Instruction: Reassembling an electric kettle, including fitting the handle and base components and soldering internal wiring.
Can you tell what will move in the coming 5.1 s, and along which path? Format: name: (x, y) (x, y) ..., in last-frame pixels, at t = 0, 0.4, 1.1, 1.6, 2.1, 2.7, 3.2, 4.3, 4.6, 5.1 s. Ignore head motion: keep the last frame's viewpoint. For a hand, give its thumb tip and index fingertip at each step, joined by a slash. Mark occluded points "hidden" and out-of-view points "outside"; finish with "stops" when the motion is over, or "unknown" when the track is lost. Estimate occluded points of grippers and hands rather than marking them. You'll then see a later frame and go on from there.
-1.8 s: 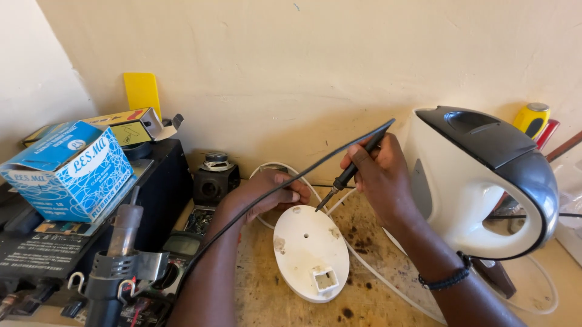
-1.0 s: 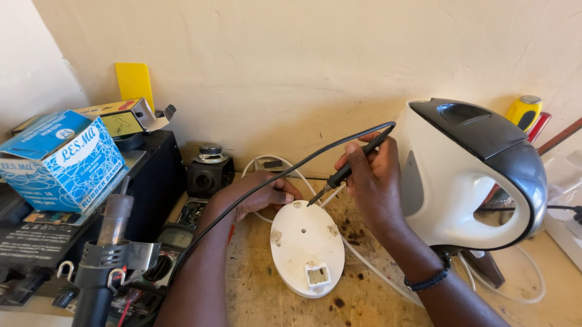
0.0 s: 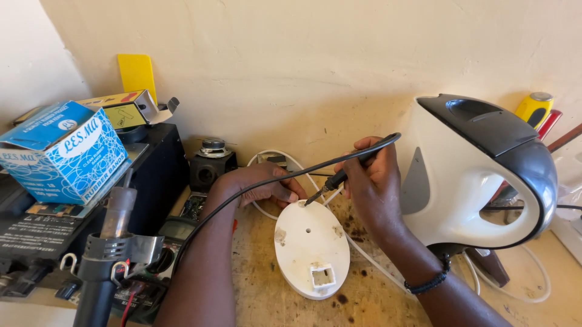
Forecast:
black soldering iron: (346, 173) (346, 170) (347, 169) (354, 168) (359, 164) (375, 168) (371, 164) (367, 169) stops
white round kettle base with cord: (311, 249) (311, 249) (311, 249) (311, 249) (313, 250) (302, 182) (309, 183) stops
left hand: (298, 203)/(303, 197) (301, 204)/(305, 198) (300, 203)/(303, 196) (297, 204)/(301, 197) (300, 222)/(302, 206) (295, 152)/(287, 133) (303, 162)/(301, 145) (305, 162)/(303, 145) stops

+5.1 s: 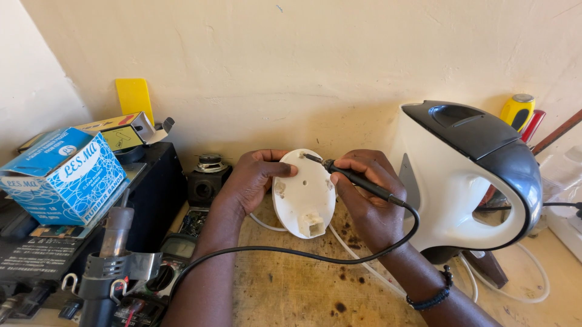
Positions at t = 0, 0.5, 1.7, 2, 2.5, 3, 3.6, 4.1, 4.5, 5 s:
black soldering iron: (356, 178) (353, 178) (375, 163) (376, 164) (371, 165) (369, 164) (368, 164) (371, 164) stops
white round kettle base with cord: (304, 193) (303, 193) (288, 167) (288, 173) (292, 178) (293, 178) (294, 178) (298, 177) stops
left hand: (298, 172)/(297, 158) (298, 172)/(297, 157) (278, 149)/(274, 127) (286, 158)/(282, 138) (293, 165)/(291, 143) (295, 167)/(294, 145) (297, 168)/(294, 145) (300, 165)/(295, 144) stops
right hand: (336, 171)/(337, 161) (333, 173)/(336, 163) (367, 160)/(364, 155) (366, 159)/(365, 154) (358, 160)/(358, 153) (357, 160)/(357, 154) (357, 159)/(356, 153) (359, 157)/(357, 155) stops

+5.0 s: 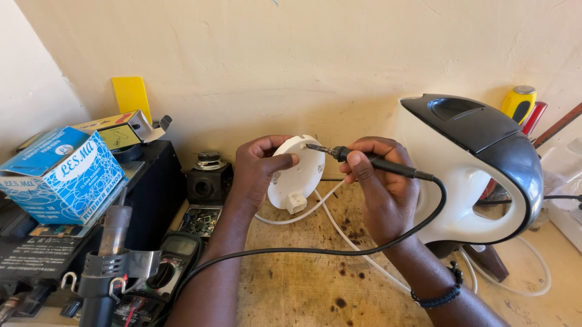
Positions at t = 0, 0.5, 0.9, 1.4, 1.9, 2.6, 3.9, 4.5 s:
right hand: (356, 154)/(355, 151) (353, 156)/(356, 150) (353, 155)/(357, 149) (358, 154)/(361, 147) (359, 151)/(362, 146) (366, 149)/(364, 147) stops

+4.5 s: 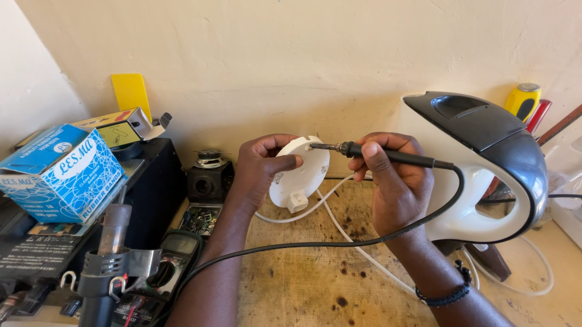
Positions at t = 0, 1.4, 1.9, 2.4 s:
right hand: (372, 145)/(369, 145) (369, 147)/(367, 146) (369, 148)/(368, 147) (359, 155)/(362, 150)

